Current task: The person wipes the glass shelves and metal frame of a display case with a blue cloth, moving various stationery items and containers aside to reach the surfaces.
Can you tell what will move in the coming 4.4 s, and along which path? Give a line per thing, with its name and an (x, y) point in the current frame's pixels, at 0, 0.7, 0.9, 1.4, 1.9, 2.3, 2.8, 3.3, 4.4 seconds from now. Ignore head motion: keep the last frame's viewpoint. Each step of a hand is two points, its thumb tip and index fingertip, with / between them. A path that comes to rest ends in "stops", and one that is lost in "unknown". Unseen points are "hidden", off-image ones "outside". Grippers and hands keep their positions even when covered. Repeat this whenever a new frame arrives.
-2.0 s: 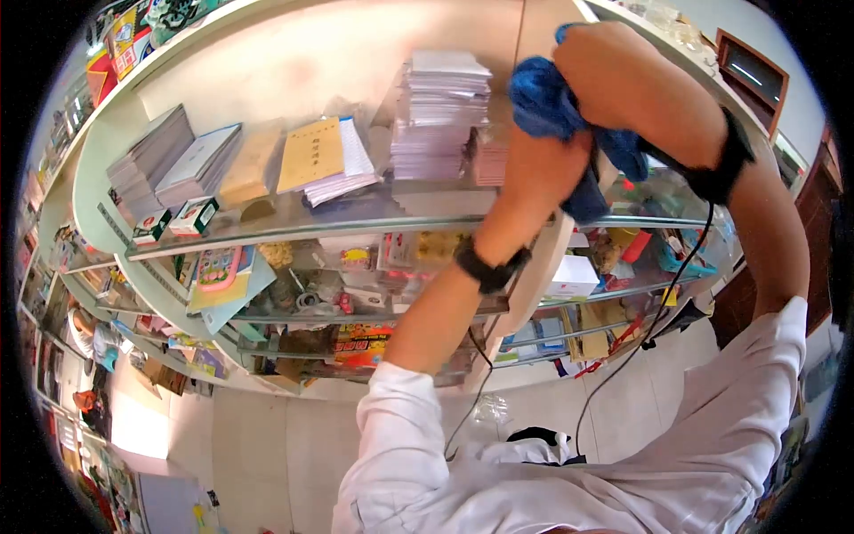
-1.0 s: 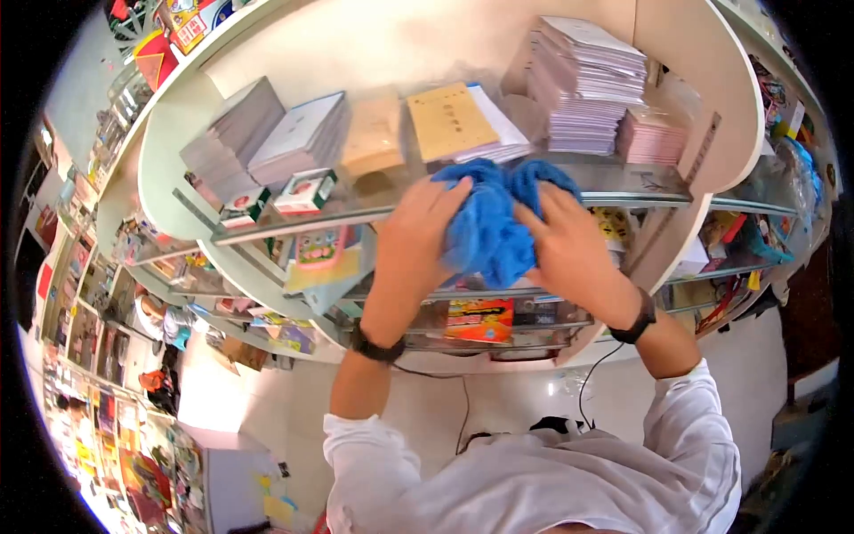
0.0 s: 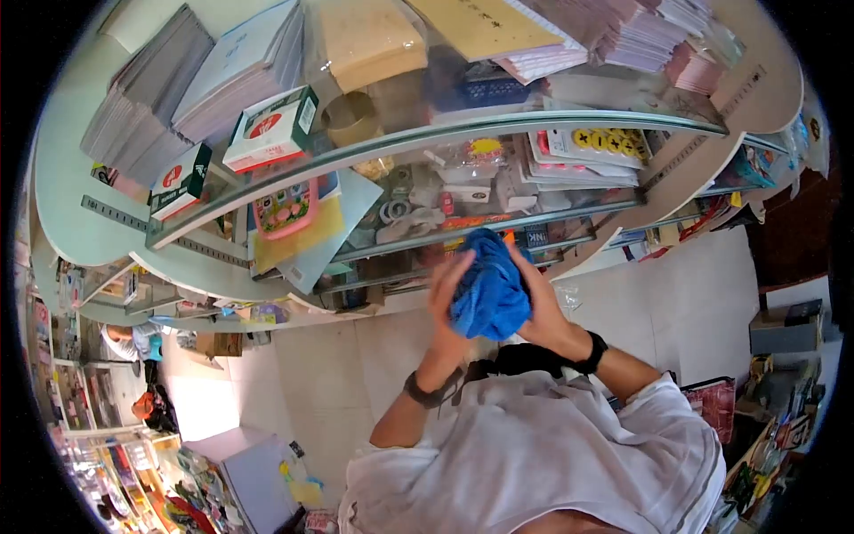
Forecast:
blue cloth: (488, 287) (498, 223) (473, 225) (466, 233) (435, 235) (516, 219) (619, 216) (527, 224) (452, 274)
left hand: (489, 287)/(474, 251) (498, 238)/(493, 202) (472, 247)/(465, 208) (452, 243)/(452, 208) (437, 248)/(429, 213) (512, 257)/(515, 208) (608, 235)/(614, 202) (523, 248)/(525, 212) (451, 277)/(443, 262)
right hand: (489, 309)/(505, 248) (513, 250)/(505, 201) (485, 253)/(478, 205) (468, 253)/(467, 204) (448, 255)/(442, 212) (536, 242)/(526, 210) (623, 230)/(628, 198) (544, 250)/(534, 210) (470, 294)/(459, 259)

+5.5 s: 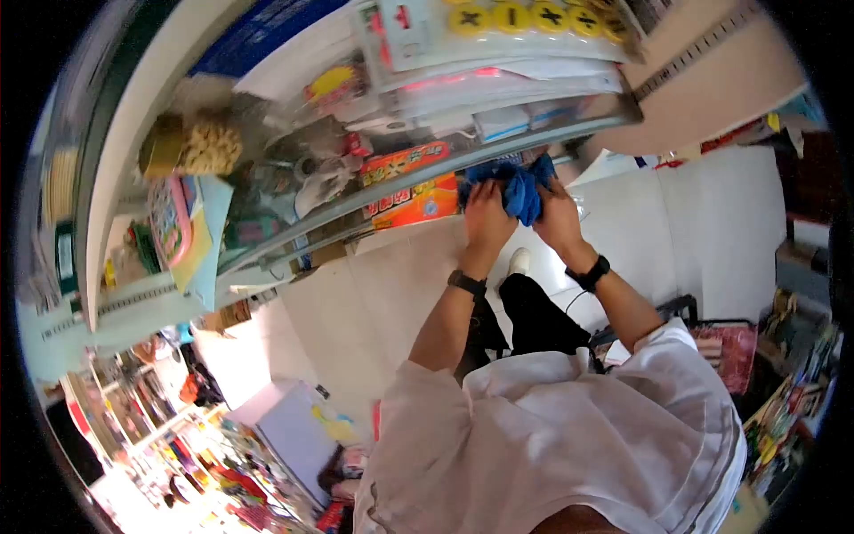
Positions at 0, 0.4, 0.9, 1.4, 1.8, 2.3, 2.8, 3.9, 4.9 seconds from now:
blue cloth: (515, 187) (446, 264) (312, 256) (349, 265) (260, 309) (250, 229) (284, 254) (296, 226) (357, 211)
left hand: (507, 206)/(504, 184) (437, 273)/(427, 252) (308, 269)/(299, 250) (346, 271)/(340, 258) (258, 313)/(234, 296) (251, 245)/(230, 220) (272, 279)/(253, 249) (283, 251)/(266, 219) (334, 240)/(321, 202)
right hand: (534, 209)/(531, 186) (459, 280)/(448, 250) (328, 261)/(320, 251) (359, 281)/(350, 261) (286, 314)/(238, 283) (268, 245)/(248, 204) (315, 269)/(299, 243) (328, 248)/(316, 227) (377, 239)/(369, 207)

